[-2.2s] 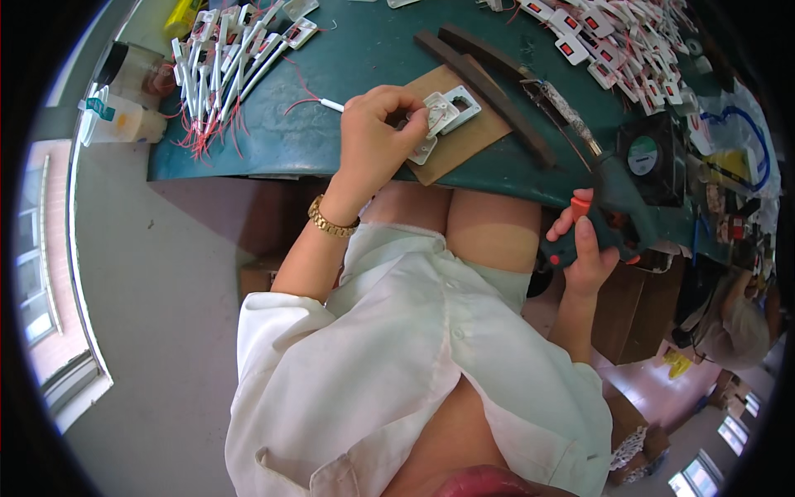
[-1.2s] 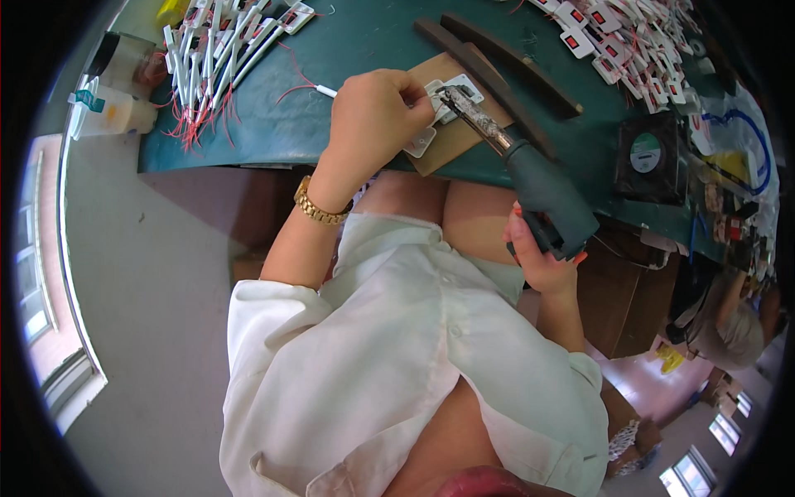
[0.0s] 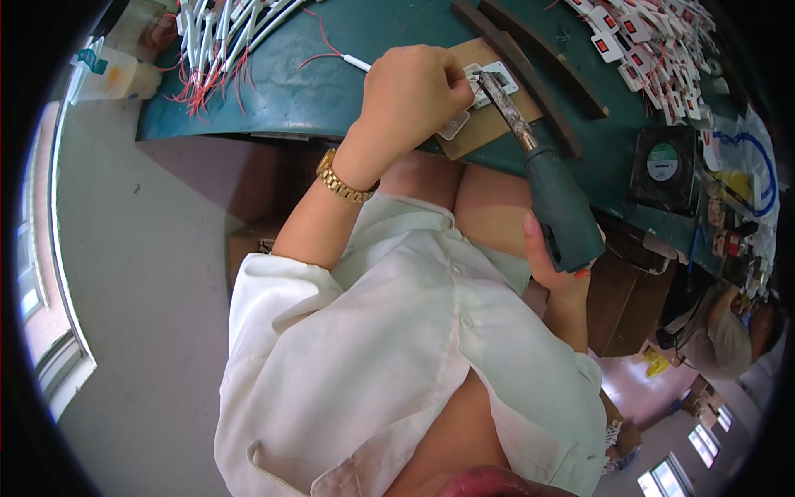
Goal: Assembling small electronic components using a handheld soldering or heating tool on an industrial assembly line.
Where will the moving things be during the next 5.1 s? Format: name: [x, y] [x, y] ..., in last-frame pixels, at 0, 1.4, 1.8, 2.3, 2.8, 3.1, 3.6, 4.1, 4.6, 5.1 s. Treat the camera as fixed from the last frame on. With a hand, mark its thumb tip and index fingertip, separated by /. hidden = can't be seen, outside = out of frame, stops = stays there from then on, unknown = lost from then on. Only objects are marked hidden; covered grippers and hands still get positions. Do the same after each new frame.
green soldering gun: [549, 184] [617, 210] [623, 215] [657, 173] [654, 152] [651, 158] [646, 151] [642, 156] [618, 156] [622, 166]
white plug housing: [476, 84] [476, 84] [476, 84] [476, 84] [485, 84] [379, 163] hidden hidden hidden hidden
white switch stick with red wires: [405, 89] [406, 89] [407, 88] [408, 96] [404, 92] [312, 188] hidden hidden hidden hidden
white plug housing: hidden hidden hidden hidden hidden hidden hidden outside [433, 2] [475, 111]
left hand: [459, 85]/[454, 82] [460, 83]/[452, 77] [460, 84]/[451, 78] [459, 89]/[451, 82] [463, 86]/[455, 85] [355, 171]/[350, 162] [313, 208]/[314, 201] outside outside [445, 57]/[449, 24]
right hand: [525, 215]/[535, 199] [572, 224]/[579, 203] [579, 231]/[598, 196] [627, 195]/[625, 162] [631, 176]/[618, 145] [629, 182]/[616, 149] [630, 171]/[616, 142] [619, 167]/[613, 145] [593, 171]/[598, 149] [592, 176]/[601, 153]

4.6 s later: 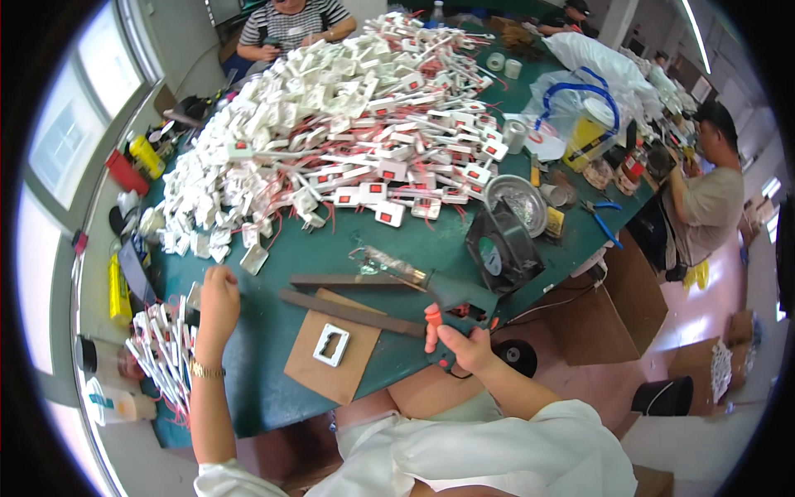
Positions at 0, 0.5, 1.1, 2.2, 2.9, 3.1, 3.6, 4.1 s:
green soldering gun: [450, 296] [457, 300] [466, 290] [465, 285] [464, 283] [462, 280] [465, 282] [468, 277]
white plug housing: [266, 311] [325, 379] [388, 354] [313, 350] [325, 352] [321, 351] [318, 360] [318, 360]
left hand: [230, 285]/[233, 279] [292, 353]/[277, 333] [384, 387]/[378, 363] [313, 373]/[316, 354] [315, 378]/[331, 360] [306, 381]/[325, 362] outside outside
right hand: [439, 328]/[432, 308] [441, 333]/[434, 311] [453, 330]/[439, 303] [454, 326]/[438, 301] [453, 323]/[438, 298] [450, 323]/[439, 298] [456, 321]/[442, 297] [462, 320]/[452, 295]

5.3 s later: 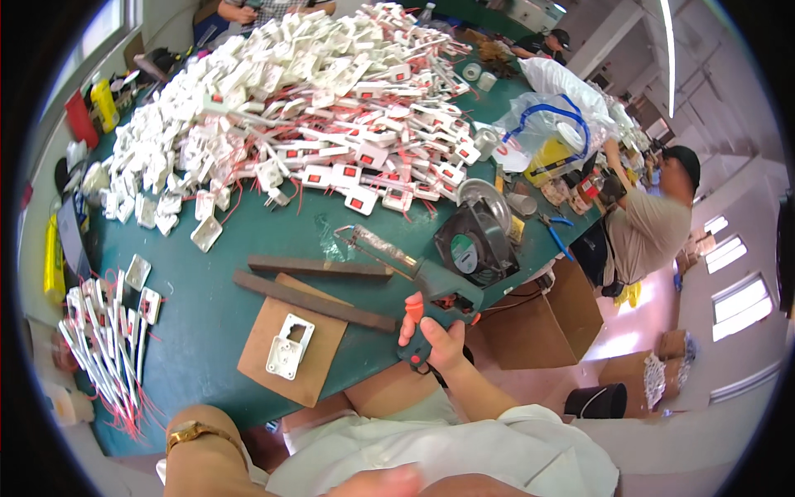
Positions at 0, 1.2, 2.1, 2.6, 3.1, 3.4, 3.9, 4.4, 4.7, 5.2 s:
green soldering gun: [437, 286] [437, 286] [439, 286] [438, 286] [439, 289] [437, 289] [443, 285] [452, 274] [451, 283] [467, 304]

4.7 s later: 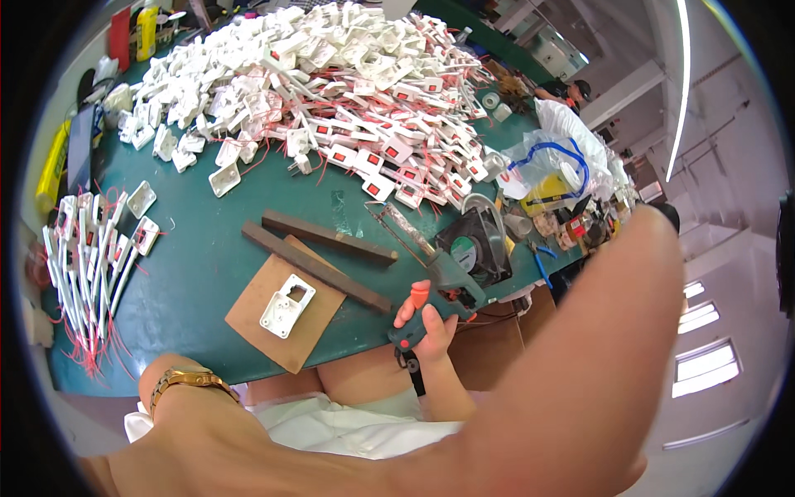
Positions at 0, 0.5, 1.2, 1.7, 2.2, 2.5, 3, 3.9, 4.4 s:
green soldering gun: [447, 276] [458, 299] [449, 283] [443, 271] [448, 266] [446, 271] [448, 270] [439, 326] [411, 342]
white switch stick with red wires: [133, 257] [133, 257] [133, 257] [132, 250] [162, 289] [167, 295] [187, 316] [235, 369] [236, 367]
white switch stick with red wires: hidden hidden hidden hidden [122, 298] [127, 316] [130, 322] [137, 311] [137, 311]
left hand: outside/[539, 395] [316, 466]/[522, 304] [487, 330]/[479, 344] [141, 254]/[121, 240] [169, 286]/[163, 266] [186, 276]/[185, 270] [197, 299]/[198, 292] [277, 324]/[274, 325] [281, 325]/[278, 329]
right hand: [428, 308]/[418, 284] [418, 307]/[412, 285] [431, 305]/[422, 283] [425, 301]/[414, 277] [428, 302]/[417, 277] [428, 304]/[416, 278] [430, 306]/[416, 279] [426, 368]/[412, 337] [411, 382]/[401, 374]

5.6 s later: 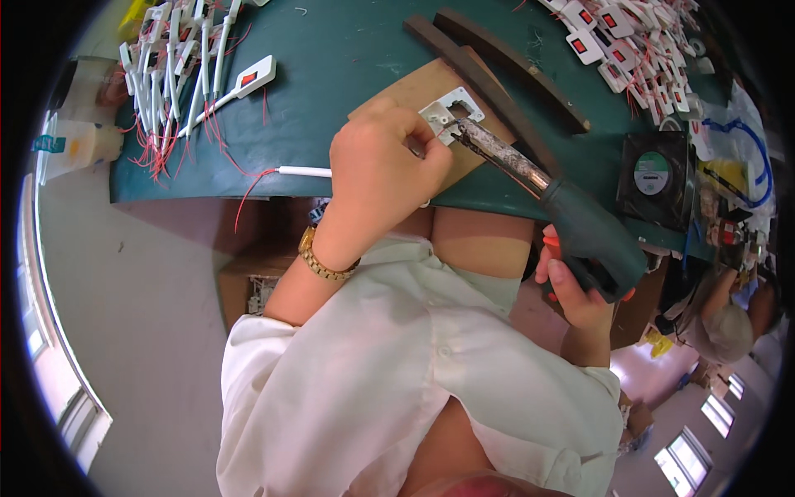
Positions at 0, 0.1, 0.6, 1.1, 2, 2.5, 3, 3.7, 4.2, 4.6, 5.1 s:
green soldering gun: [575, 217] [577, 218] [587, 215] [583, 214] [627, 201] [633, 207] [625, 216] [600, 218] [595, 216] [585, 216] [563, 218]
white switch stick with red wires: [348, 175] [349, 175] [350, 172] [349, 173] [351, 173] [367, 176] [364, 178] [361, 164] [349, 152] stops
left hand: [428, 143]/[423, 147] [429, 144]/[424, 147] [426, 140]/[424, 141] [429, 143]/[424, 147] [427, 142]/[420, 144] [383, 178]/[384, 167] [376, 173]/[377, 172] [379, 122]/[371, 124] [407, 126]/[401, 125] [405, 128]/[401, 127] [414, 118]/[407, 122]
right hand: [546, 266]/[552, 243] [546, 268]/[553, 244] [561, 268]/[559, 231] [552, 263]/[556, 231] [589, 241]/[584, 202] [595, 249]/[592, 202] [581, 258]/[586, 211] [553, 251]/[566, 217] [548, 251]/[560, 222] [540, 247]/[549, 231] [527, 252]/[537, 212]

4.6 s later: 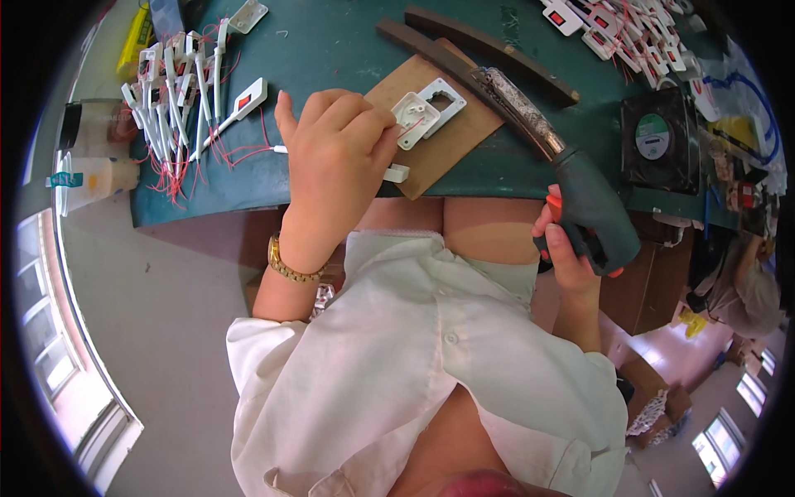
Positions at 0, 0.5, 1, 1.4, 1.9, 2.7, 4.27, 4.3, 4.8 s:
green soldering gun: [584, 189] [561, 193] [534, 215] [517, 216] [514, 211] [523, 216] [584, 215] [588, 216] [578, 211]
left hand: [389, 126]/[383, 127] [397, 116]/[390, 121] [398, 115]/[392, 120] [402, 113]/[396, 118] [402, 113]/[396, 115] [401, 115]/[396, 117] [400, 119]/[394, 122] [400, 119]/[394, 123] [395, 120]/[387, 118]
right hand: [543, 227]/[549, 209] [529, 232]/[534, 191] [516, 256]/[509, 238] [503, 249]/[498, 242] [502, 248]/[496, 236] [500, 254]/[501, 239] [539, 246]/[544, 215] [541, 245]/[546, 214] [541, 233]/[550, 198]

